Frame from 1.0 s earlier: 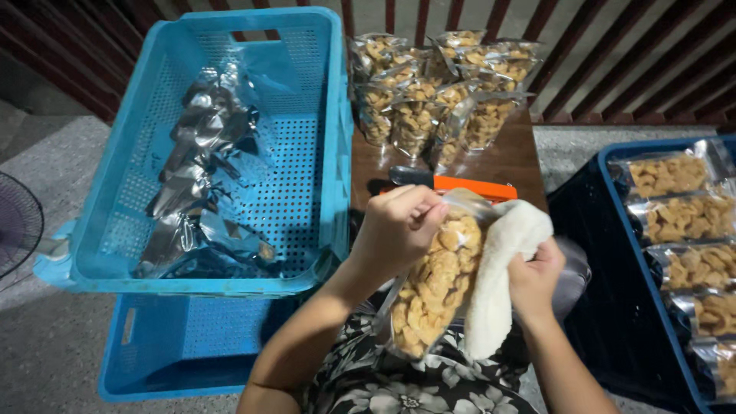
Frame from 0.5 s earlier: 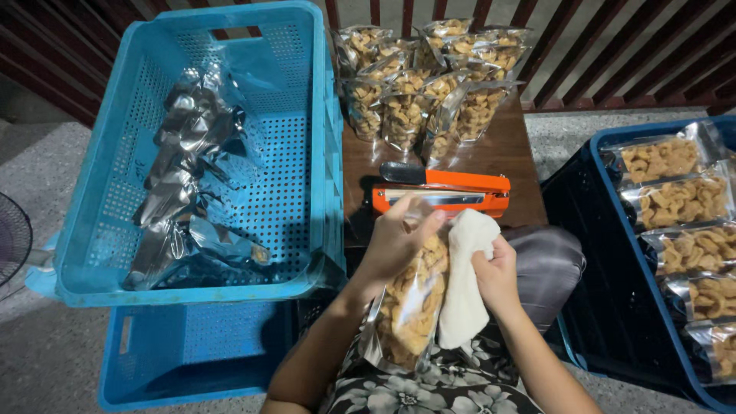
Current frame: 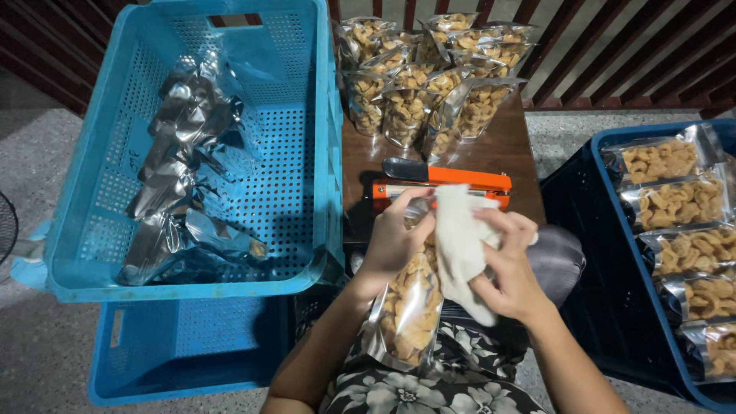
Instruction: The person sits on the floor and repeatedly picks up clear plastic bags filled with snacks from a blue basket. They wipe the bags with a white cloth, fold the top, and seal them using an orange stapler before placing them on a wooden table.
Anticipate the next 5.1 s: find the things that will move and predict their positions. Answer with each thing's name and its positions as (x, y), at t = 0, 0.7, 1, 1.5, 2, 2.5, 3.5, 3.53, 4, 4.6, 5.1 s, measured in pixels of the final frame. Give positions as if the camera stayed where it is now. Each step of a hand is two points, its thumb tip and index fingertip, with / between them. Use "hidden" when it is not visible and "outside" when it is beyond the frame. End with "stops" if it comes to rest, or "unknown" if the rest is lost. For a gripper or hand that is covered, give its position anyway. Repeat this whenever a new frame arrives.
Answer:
clear foil-backed snack bag: (407, 293) (416, 297) (417, 300) (418, 303) (412, 289) (396, 280) (418, 265) (418, 265) (425, 230) (424, 174) (413, 185)
white cloth: (462, 244) (453, 235) (458, 243) (460, 248) (463, 236) (446, 238) (467, 242) (467, 242) (486, 215) (439, 244) (441, 203)
left hand: (434, 212)/(430, 193) (426, 208)/(438, 211) (427, 208)/(441, 208) (432, 205)/(444, 203) (418, 197)/(425, 212) (408, 200)/(418, 194) (436, 198)/(446, 192) (434, 194)/(442, 191) (417, 145)/(421, 156) (436, 178)/(421, 144) (420, 206)/(409, 177)
right hand: (474, 274)/(467, 241) (443, 223)/(444, 211) (440, 231)/(431, 216) (443, 244)/(436, 217) (468, 241)/(461, 219) (447, 216)/(450, 187) (460, 219)/(463, 211) (461, 218)/(466, 210) (479, 209)/(477, 191) (432, 251)/(431, 227) (430, 160)/(448, 105)

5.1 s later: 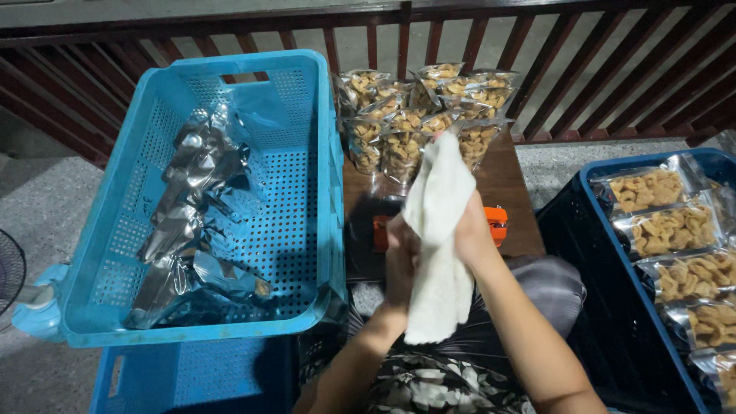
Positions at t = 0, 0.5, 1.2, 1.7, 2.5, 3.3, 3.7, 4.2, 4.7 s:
clear foil-backed snack bag: (412, 219) (400, 202) (386, 199) (405, 220) (410, 207) (437, 186) (535, 191) (533, 162) (518, 131)
white cloth: (438, 236) (429, 268) (444, 274) (470, 288) (418, 294) (447, 286) (526, 276) (523, 217) (512, 191)
left hand: (419, 238)/(408, 211) (409, 249)/(398, 193) (367, 211)/(373, 203) (354, 206)/(381, 188) (394, 215)/(393, 187) (407, 183)/(422, 162) (531, 184)/(538, 156) (522, 153)/(510, 145) (519, 137)/(503, 125)
right hand: (426, 196)/(440, 146) (406, 261)/(412, 232) (423, 270)/(428, 243) (430, 319)/(432, 290) (407, 276)/(434, 230) (458, 275)/(480, 231) (554, 224)/(565, 189) (524, 167)/(552, 156) (511, 138)/(535, 122)

